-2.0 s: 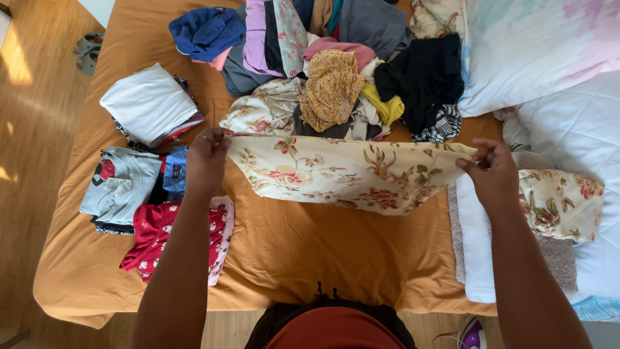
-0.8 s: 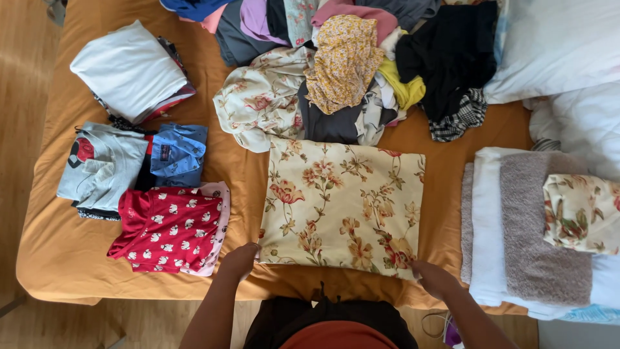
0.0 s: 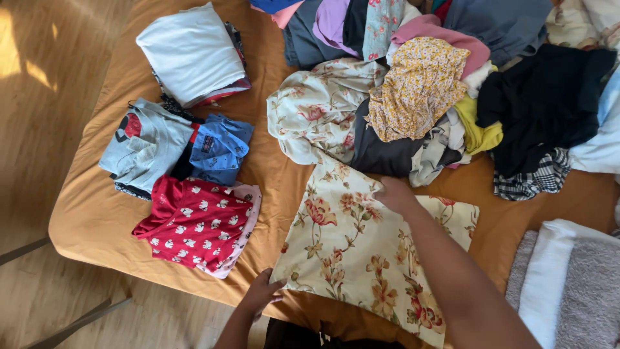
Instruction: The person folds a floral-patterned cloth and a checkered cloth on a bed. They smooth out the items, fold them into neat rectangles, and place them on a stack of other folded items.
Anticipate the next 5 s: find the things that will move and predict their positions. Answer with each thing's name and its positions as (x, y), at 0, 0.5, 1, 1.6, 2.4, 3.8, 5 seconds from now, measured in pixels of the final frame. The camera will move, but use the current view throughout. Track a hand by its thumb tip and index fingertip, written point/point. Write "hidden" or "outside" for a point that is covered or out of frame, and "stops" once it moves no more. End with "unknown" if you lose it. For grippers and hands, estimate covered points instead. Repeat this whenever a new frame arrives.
cream floral pillowcase: (368, 252) (367, 221) (526, 180) (382, 249) (374, 272) (387, 246) (387, 230)
left hand: (283, 282)/(284, 275) (231, 219)/(289, 209) (354, 123)/(347, 123) (307, 266)/(304, 251) (295, 293)/(305, 286) (369, 260)/(369, 228) (317, 165)/(377, 181)
right hand: (376, 196)/(384, 191) (467, 226)/(463, 215) outside (443, 322)/(445, 326) outside (385, 255)/(393, 234) (417, 233)/(416, 200)

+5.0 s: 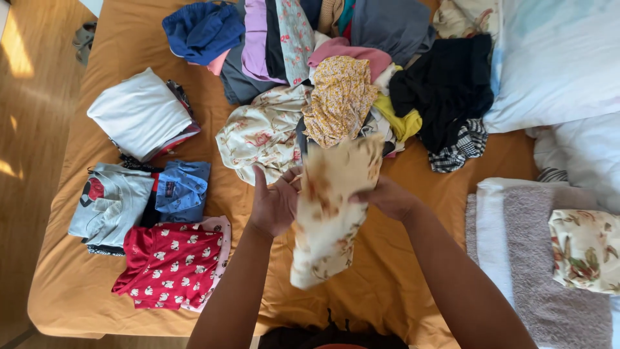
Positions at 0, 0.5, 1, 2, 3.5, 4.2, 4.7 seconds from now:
cream floral pillowcase: (331, 208) (350, 188) (348, 248) (345, 232) (442, 256) (601, 228) (601, 244)
left hand: (251, 166)/(307, 168) (319, 221)/(312, 216) (327, 286)/(320, 276) (325, 260)/(333, 229) (411, 262)/(409, 236) (456, 250)/(459, 219) (291, 208)/(287, 198)
right hand: (355, 204)/(349, 178) (368, 221)/(368, 208) (371, 278)/(374, 270) (356, 256)/(357, 226) (468, 256)/(465, 246) (611, 260)/(603, 254) (442, 268)/(442, 262)

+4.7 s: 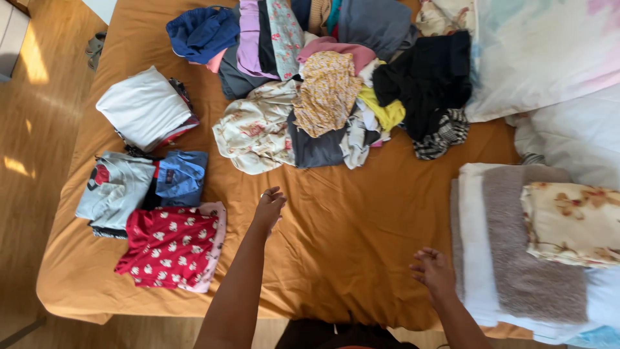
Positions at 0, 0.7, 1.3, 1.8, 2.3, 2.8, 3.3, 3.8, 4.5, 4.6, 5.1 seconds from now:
long cream floral cloth: (252, 129) (252, 129) (257, 213) (303, 234) (317, 241) (355, 235) (358, 211) (360, 229) (359, 231) (353, 231) (357, 204)
small crumpled floral cloth: hidden hidden hidden (287, 295) (277, 281) (292, 260) (256, 126) (263, 128) stops
left hand: (283, 198)/(280, 190) (245, 166)/(251, 160) (302, 221)/(314, 220) (292, 220)/(297, 209) (314, 236)/(326, 218) (279, 262)/(280, 263) (306, 161)/(273, 127) (325, 196)/(331, 199) (334, 204)/(336, 197) (331, 190)/(342, 187) (345, 203)/(332, 194)
right hand: (423, 254)/(424, 250) (416, 279)/(417, 276) (326, 247)/(331, 205) (344, 257)/(339, 243) (348, 235)/(340, 220) (409, 229)/(399, 231) (398, 207)/(387, 209) (382, 226)/(390, 193) (389, 205)/(399, 172) (368, 222)/(384, 180) (388, 187)/(374, 193)

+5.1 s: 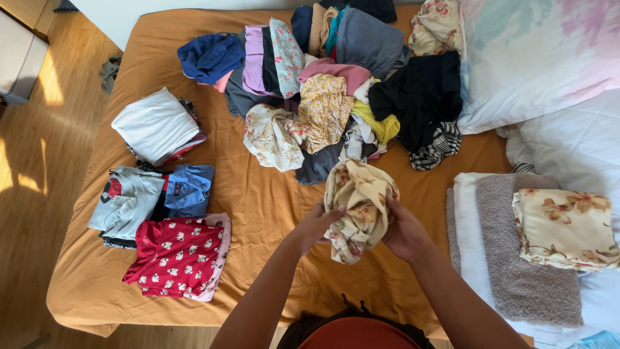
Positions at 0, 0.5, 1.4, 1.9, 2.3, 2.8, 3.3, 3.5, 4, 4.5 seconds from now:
long cream floral cloth: (358, 208) (357, 209) (330, 197) (340, 205) (333, 211) (319, 235) (318, 205) (319, 209) (340, 200) (373, 176)
left hand: (347, 207)/(335, 202) (309, 173)/(321, 184) (322, 195)/(322, 188) (358, 248)/(352, 205) (309, 202)/(314, 203) (299, 206)/(305, 207) (285, 189)/(301, 185) (287, 191)/(304, 190) (268, 190)/(266, 193) (293, 195)/(267, 173)
right hand: (388, 192)/(374, 198) (408, 195)/(405, 195) (352, 206)/(355, 203) (344, 220)/(346, 214) (343, 227)/(353, 201) (403, 184)/(394, 187) (337, 223)/(344, 199) (344, 243)/(343, 203) (434, 178)/(429, 171) (468, 165)/(462, 153)

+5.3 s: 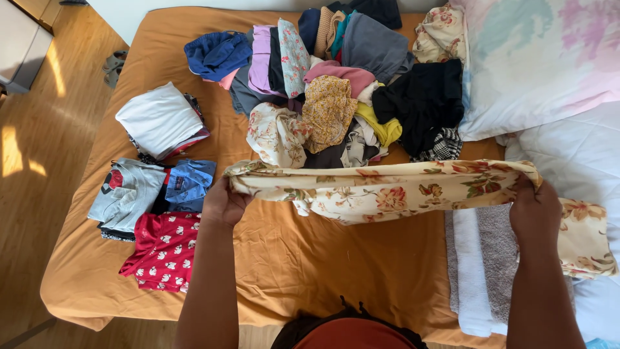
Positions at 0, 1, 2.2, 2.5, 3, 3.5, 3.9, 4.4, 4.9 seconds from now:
long cream floral cloth: (383, 190) (390, 190) (432, 193) (417, 190) (433, 206) (384, 196) (382, 193) (368, 199) (353, 210)
left hand: (228, 172)/(241, 169) (326, 174)/(329, 172) (322, 194)/(327, 190) (309, 184)/(317, 172) (332, 246)/(324, 244) (286, 170)/(289, 162) (281, 162)/(280, 152) (359, 206)/(342, 157) (284, 181)/(296, 176)
right hand: (526, 181)/(522, 182) (372, 200)/(400, 148) (578, 162)/(570, 161) (551, 177)/(525, 175) (561, 180)/(519, 163) (501, 179)/(485, 184) (497, 185)/(486, 181) (413, 187)/(417, 200) (368, 254)/(367, 234)

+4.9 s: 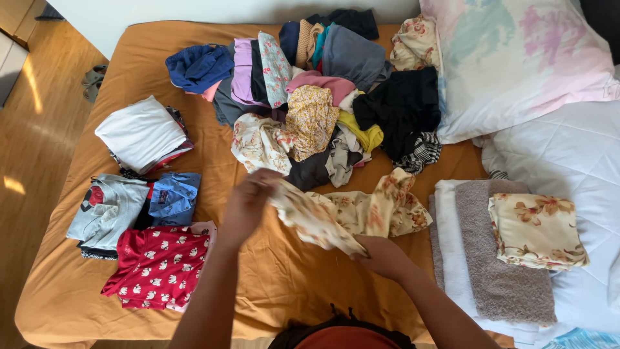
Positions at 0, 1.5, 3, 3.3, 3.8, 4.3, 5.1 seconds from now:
long cream floral cloth: (339, 215) (320, 221) (314, 152) (323, 159) (365, 153) (342, 120) (350, 186)
left hand: (271, 189)/(282, 183) (326, 175)/(324, 175) (329, 53)/(329, 56) (317, 74)/(293, 39) (358, 189)/(371, 94) (248, 46)/(242, 26) (279, 270)/(284, 233)
right hand: (357, 259)/(355, 239) (360, 269)/(346, 265) (353, 171)/(347, 165) (379, 193)/(386, 159) (403, 126)/(398, 112) (457, 65)/(475, 79) (438, 261)/(441, 235)

